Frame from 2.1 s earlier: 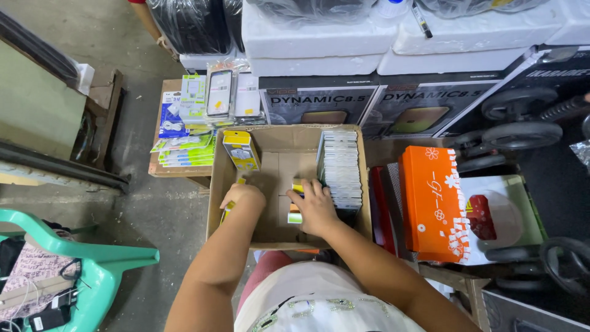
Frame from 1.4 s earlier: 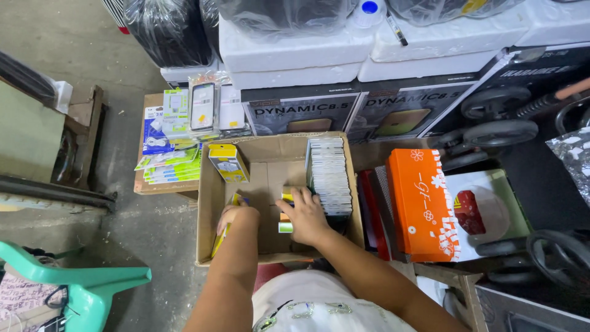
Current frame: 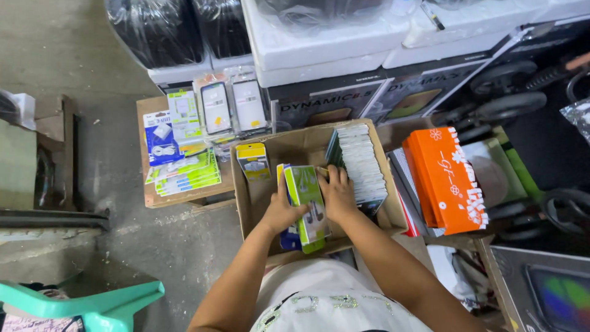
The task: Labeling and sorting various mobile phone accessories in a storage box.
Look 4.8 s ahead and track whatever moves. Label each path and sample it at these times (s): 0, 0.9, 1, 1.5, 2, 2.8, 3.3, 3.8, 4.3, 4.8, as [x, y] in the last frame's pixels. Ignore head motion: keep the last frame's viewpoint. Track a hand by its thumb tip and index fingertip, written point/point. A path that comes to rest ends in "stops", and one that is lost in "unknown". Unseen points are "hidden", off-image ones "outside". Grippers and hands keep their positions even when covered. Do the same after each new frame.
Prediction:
bunch of green and blue earphone packs: [303, 207] [216, 150] [208, 142] [236, 98] [251, 101] [252, 95] stops
bunch of green, orange and blue earphone packs: [323, 175] [311, 182] [309, 179] [299, 169] [298, 167] [208, 150] [147, 187] [150, 151] [168, 100] [177, 101]
left hand: [307, 208]/[283, 170] [211, 147]/[200, 130] [200, 139]/[193, 124] [222, 85]/[218, 79] [236, 83]/[230, 81] [232, 220]/[236, 178] [169, 208]/[180, 183] [170, 160]/[157, 143] [179, 102]/[182, 99] [186, 105]/[175, 91]
right hand: [327, 197]/[316, 171] [317, 206]/[311, 170] [315, 206]/[310, 169] [308, 202]/[306, 163] [308, 202]/[307, 164] [265, 175]/[280, 133] [198, 208]/[211, 172] [186, 168]/[192, 151] [192, 133]/[199, 111] [220, 133]/[216, 119]

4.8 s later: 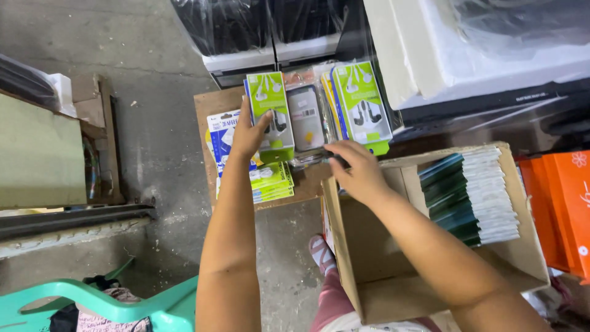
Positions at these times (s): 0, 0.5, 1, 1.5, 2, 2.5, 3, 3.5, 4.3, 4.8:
bunch of green, orange and blue earphone packs: [269, 115] [278, 113] [275, 124] [275, 124] [277, 102] [289, 102] [290, 104] [296, 112] stops
yellow earphone box: [358, 194] [358, 203] [428, 185] [316, 135] [316, 102] [320, 144] stops
stack of screen protector packs: [481, 219] [481, 219] [481, 219] [481, 219] [481, 219] [481, 219] [481, 219] [481, 219] [500, 220] [509, 242]
left hand: [270, 114]/[252, 91] [300, 145]/[275, 121] [394, 250]/[377, 209] [317, 160]/[296, 139] [307, 141]/[284, 111] [323, 141]/[305, 113] [337, 143]/[308, 113] [413, 251]/[406, 221] [523, 267]/[530, 246] [531, 287]/[528, 278]
right hand: [331, 163]/[328, 145] [366, 215]/[360, 187] [448, 214]/[522, 180] [344, 174]/[355, 152] [331, 135]/[337, 129] [331, 159]/[331, 140] [394, 205]/[391, 188] [560, 253]/[564, 243] outside [574, 298]/[577, 280]

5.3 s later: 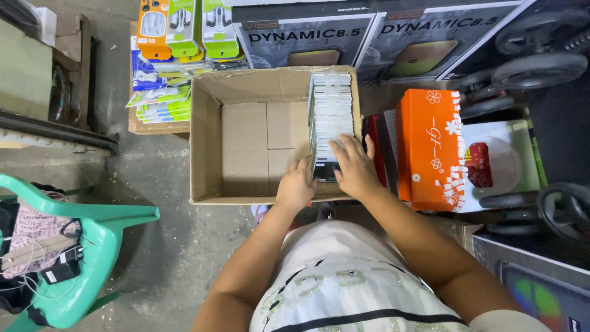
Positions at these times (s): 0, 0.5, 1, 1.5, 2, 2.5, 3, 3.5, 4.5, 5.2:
stack of screen protector packs: [330, 152] [331, 154] [331, 161] [317, 152] [271, 145] [266, 133] [255, 125] [263, 119] [263, 124] [265, 131]
left hand: [317, 182]/[311, 155] [319, 184]/[305, 151] [319, 187]/[301, 151] [322, 184]/[285, 139] [256, 153]/[272, 146] [221, 130]/[235, 125] [233, 123]/[218, 111] [214, 133]/[197, 115] [209, 128]/[194, 112] [219, 130]/[193, 107]
right hand: [335, 173]/[331, 142] [336, 168]/[336, 140] [337, 182]/[329, 144] [325, 171]/[305, 121] [281, 135]/[284, 109] [261, 156]/[272, 114] [240, 148]/[258, 109] [259, 132]/[261, 113] [255, 129]/[256, 111] [258, 134]/[260, 115]

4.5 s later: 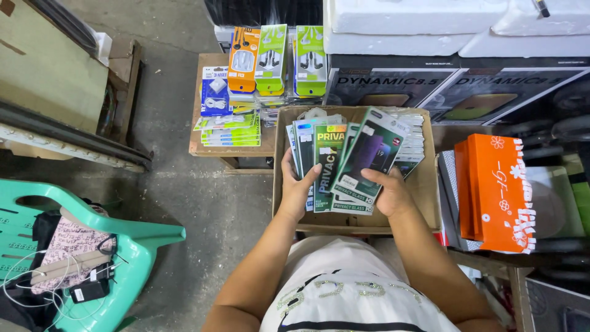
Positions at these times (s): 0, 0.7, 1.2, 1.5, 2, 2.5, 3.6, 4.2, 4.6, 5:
stack of screen protector packs: [346, 162] [346, 169] [356, 163] [346, 168] [352, 164] [348, 166] [352, 160] [363, 165] [356, 177] [366, 176]
left hand: [319, 167]/[294, 148] [326, 169]/[295, 143] [304, 157]/[294, 143] [321, 164]/[292, 144] [308, 157]/[290, 143] [303, 157]/[290, 143] [317, 160]/[289, 141] [355, 190]/[342, 146] [350, 199]/[337, 149] [362, 198]/[352, 159]
right hand: [366, 172]/[363, 154] [368, 177]/[365, 158] [396, 167]/[391, 145] [368, 179]/[364, 158] [390, 168]/[383, 149] [381, 177]/[374, 157] [393, 167]/[382, 148] [362, 188]/[365, 162] [356, 203]/[379, 152] [369, 198]/[386, 159]

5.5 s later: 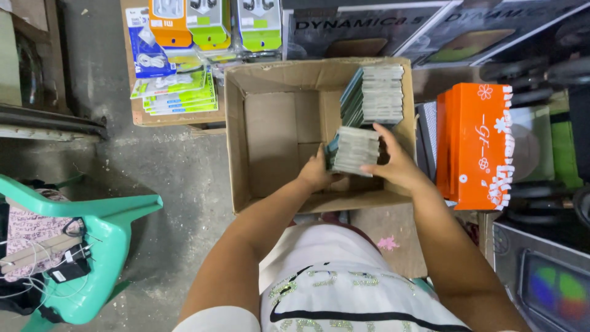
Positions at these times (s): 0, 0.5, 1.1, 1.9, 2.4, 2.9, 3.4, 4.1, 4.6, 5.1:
stack of screen protector packs: [355, 151] [361, 138] [365, 132] [362, 133] [357, 139] [347, 148] [349, 145] [350, 139] stops
left hand: [343, 178]/[320, 142] [323, 188]/[323, 187] [325, 179]/[327, 178] [325, 183]/[323, 183] [257, 129]/[258, 125] [177, 156]/[189, 159] [334, 187]/[335, 188] [329, 191]/[331, 190] [321, 186]/[319, 188] [323, 185]/[321, 190]
right hand: [362, 170]/[373, 124] [369, 152]/[390, 117] [371, 146]/[393, 111] [369, 146]/[390, 112] [365, 149]/[383, 116] [350, 154]/[369, 122] [351, 153]/[370, 121] [353, 151]/[373, 119] [354, 148]/[374, 116] [354, 147]/[375, 115]

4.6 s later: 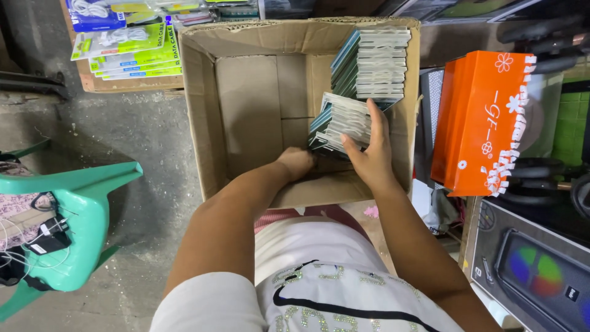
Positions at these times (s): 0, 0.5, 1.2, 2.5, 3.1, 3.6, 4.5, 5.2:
stack of screen protector packs: [343, 124] [343, 124] [344, 125] [337, 139] [354, 142] [360, 137] [369, 136] [362, 130]
single green and white screen protector pack: hidden hidden hidden hidden hidden hidden [448, 106] [265, 107]
left hand: [308, 167]/[306, 169] [310, 166]/[308, 170] [307, 169]/[305, 169] [223, 138]/[209, 115] [340, 178]/[335, 112] [349, 179]/[341, 110] [370, 173]/[339, 100] [279, 170]/[249, 123]
right hand: [345, 137]/[370, 101] [345, 135]/[372, 100] [344, 137]/[371, 100] [337, 175]/[345, 127] [354, 178]/[367, 138] [354, 179]/[377, 125] [506, 130]/[504, 114] [265, 117]/[277, 121]

